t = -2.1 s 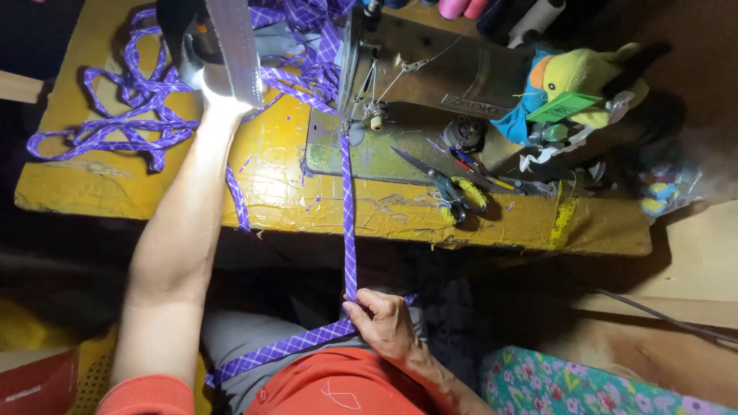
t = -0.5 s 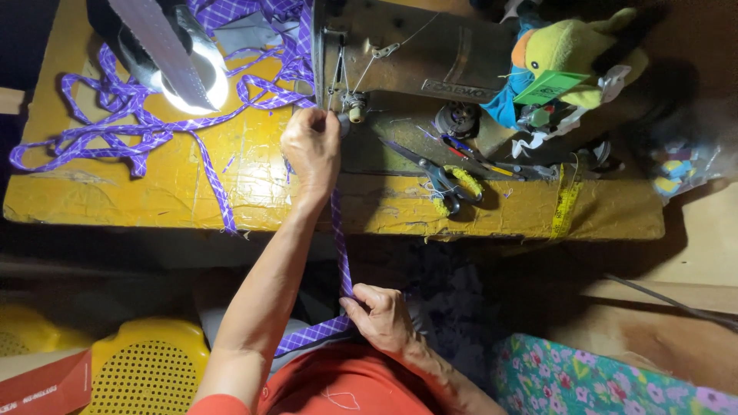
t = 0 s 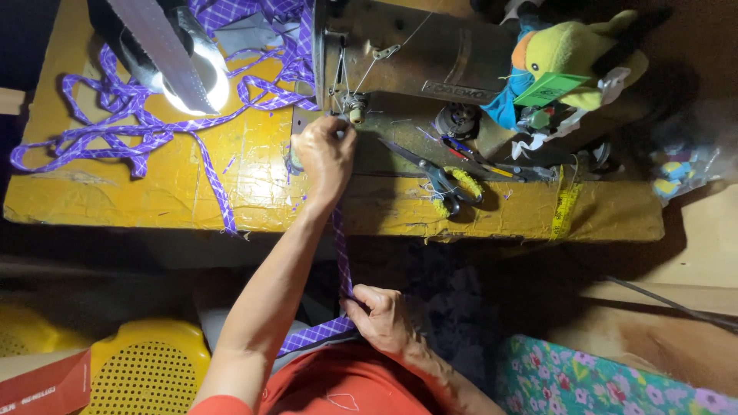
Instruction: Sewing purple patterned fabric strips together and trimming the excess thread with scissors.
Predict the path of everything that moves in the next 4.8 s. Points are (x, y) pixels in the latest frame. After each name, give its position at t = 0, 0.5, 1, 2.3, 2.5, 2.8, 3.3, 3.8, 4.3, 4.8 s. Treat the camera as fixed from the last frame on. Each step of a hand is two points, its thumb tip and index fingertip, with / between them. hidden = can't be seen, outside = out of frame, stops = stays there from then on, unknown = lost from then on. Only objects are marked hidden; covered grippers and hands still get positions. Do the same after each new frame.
purple plaid fabric strip: (338, 221) (338, 213) (334, 212) (332, 210) (332, 208) (333, 208) (338, 211) (330, 218) (331, 212) (331, 210)
left hand: (350, 125)/(349, 131) (318, 156)/(316, 155) (314, 163)/(329, 149) (310, 149)/(326, 138) (305, 147)/(326, 134) (302, 172)/(322, 156) (312, 174)/(335, 159) (313, 170)/(329, 159) (305, 152)/(328, 138) (310, 167)/(329, 153)
right hand: (345, 301)/(368, 313) (342, 308)/(367, 321) (336, 306)/(358, 320) (327, 302)/(351, 318) (327, 297)/(352, 313) (328, 299)/(336, 312) (331, 306)/(332, 316) (316, 326)/(327, 342) (319, 309)/(321, 319) (325, 307)/(332, 325)

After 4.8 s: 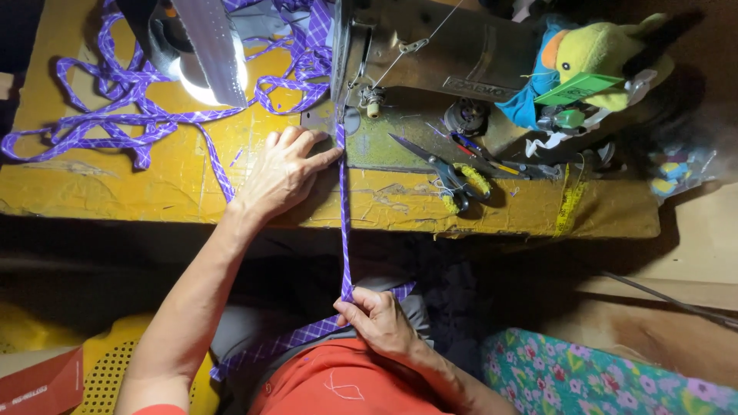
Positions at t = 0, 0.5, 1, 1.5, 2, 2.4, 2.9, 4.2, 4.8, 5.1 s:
left hand: (323, 163)/(342, 149) (324, 164)/(344, 150) (322, 154)/(340, 142) (315, 139)/(340, 125) (323, 166)/(340, 152) (323, 164)/(343, 152) (314, 149)/(339, 139) (323, 169)/(344, 157) (322, 164)/(341, 154) (319, 148)/(342, 138)
right hand: (338, 305)/(345, 323) (337, 308)/(345, 327) (334, 312)/(337, 327) (335, 299)/(335, 309) (335, 305)/(348, 323) (335, 308)/(351, 327) (334, 313)/(338, 332) (341, 312)/(331, 331) (324, 329)/(324, 345) (328, 316)/(327, 332)

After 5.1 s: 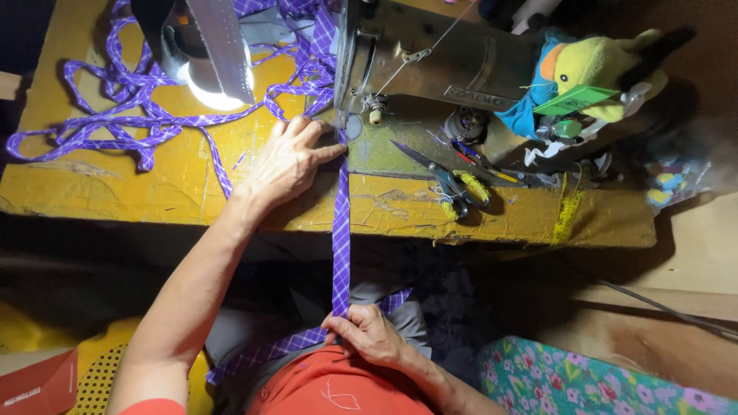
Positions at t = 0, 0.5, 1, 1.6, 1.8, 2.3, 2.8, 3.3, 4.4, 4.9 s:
purple plaid fabric strip: (341, 217) (350, 213) (343, 214) (343, 214) (345, 212) (342, 216) (345, 216) (347, 208) (335, 202) (336, 198)
left hand: (322, 153)/(345, 144) (309, 149)/(330, 136) (319, 174)/(344, 161) (319, 174)/(343, 161) (319, 175)/(342, 162) (323, 175)/(342, 165) (328, 169)/(341, 158) (320, 154)/(339, 137) (334, 165)/(334, 163) (325, 155)/(326, 157)
right hand: (327, 320)/(326, 336) (351, 305)/(349, 300) (346, 306)/(360, 321) (353, 303)/(361, 316) (357, 305)/(361, 308) (346, 319)/(363, 332) (344, 315)/(362, 330) (346, 294)/(365, 309) (411, 244)/(415, 231) (458, 210)/(458, 175)

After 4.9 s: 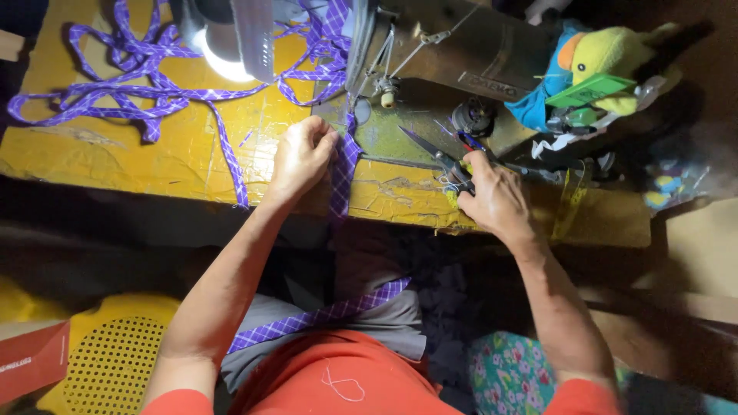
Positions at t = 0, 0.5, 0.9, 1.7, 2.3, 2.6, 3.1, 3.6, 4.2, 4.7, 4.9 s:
scissors with yellow-wrapped handles: (451, 167) (402, 162) (396, 157) (395, 212) (376, 213) (375, 210) (393, 189) (390, 175) stops
left hand: (335, 135)/(336, 137) (330, 135)/(332, 140) (332, 137)/(333, 141) (348, 147)/(337, 148) (344, 145)/(335, 145) (344, 145)/(336, 145) (344, 126)/(338, 109) stops
right hand: (464, 198)/(466, 163) (428, 195)/(417, 162) (421, 185)/(408, 156) (407, 234)/(402, 219) (384, 225)/(379, 216) (379, 227)/(378, 215) (411, 227)/(405, 198) (409, 210)/(402, 180) (406, 210)/(398, 182) stops

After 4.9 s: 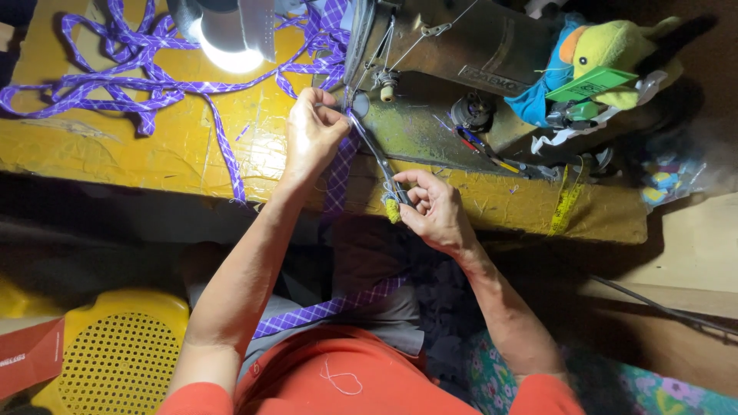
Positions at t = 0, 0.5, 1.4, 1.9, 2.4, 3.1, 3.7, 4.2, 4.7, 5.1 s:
scissors with yellow-wrapped handles: (387, 173) (386, 171) (438, 154) (446, 155) stops
left hand: (342, 122)/(333, 103) (344, 123)/(335, 104) (344, 144)/(336, 120) (338, 247)/(323, 247) (328, 240)/(330, 236) (319, 254)/(325, 230) (310, 254)/(322, 229) (311, 253)/(322, 234) (317, 256)/(326, 238) (319, 253)/(328, 236)
right hand: (403, 208)/(395, 182) (400, 204)/(394, 177) (437, 186)/(440, 165) (382, 160)/(379, 151) (366, 153)/(348, 146) (344, 139)/(341, 138) (343, 137)/(336, 135) (344, 136)/(342, 139) (365, 157)/(347, 146) (366, 160)/(344, 146)

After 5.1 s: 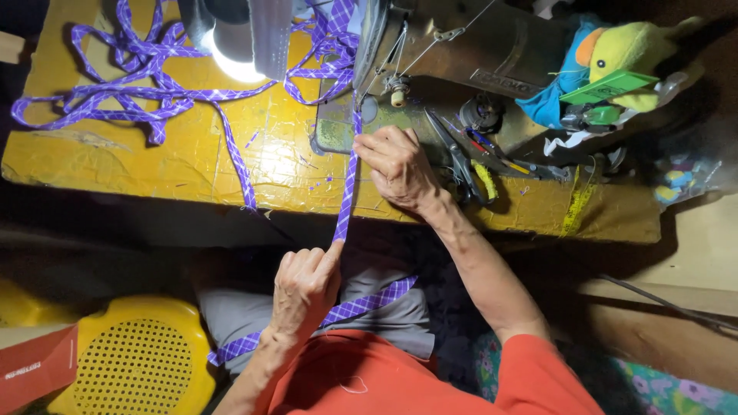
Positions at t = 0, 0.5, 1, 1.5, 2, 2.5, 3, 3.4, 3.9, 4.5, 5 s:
purple plaid fabric strip: (349, 182) (348, 179) (349, 169) (350, 174) (355, 175) (354, 181) (351, 179) (351, 180) (367, 194) (356, 180) (356, 177)
left hand: (333, 260)/(342, 242) (335, 252)/(342, 232) (341, 239)/(345, 214) (339, 240)/(345, 213) (340, 246)/(353, 221) (339, 131)/(356, 125) (331, 137)/(347, 123) (344, 253)/(324, 256) (378, 284)/(382, 296) (327, 185)/(329, 179) (334, 141)/(352, 138)
right hand: (377, 164)/(355, 151) (376, 158)/(352, 144) (376, 141)/(356, 129) (384, 163)/(360, 154) (351, 182)/(351, 161) (349, 180)/(350, 164) (353, 165)/(350, 150) (357, 154)/(351, 141) (371, 237)/(369, 232) (352, 239)/(354, 243) (352, 237)/(354, 243)

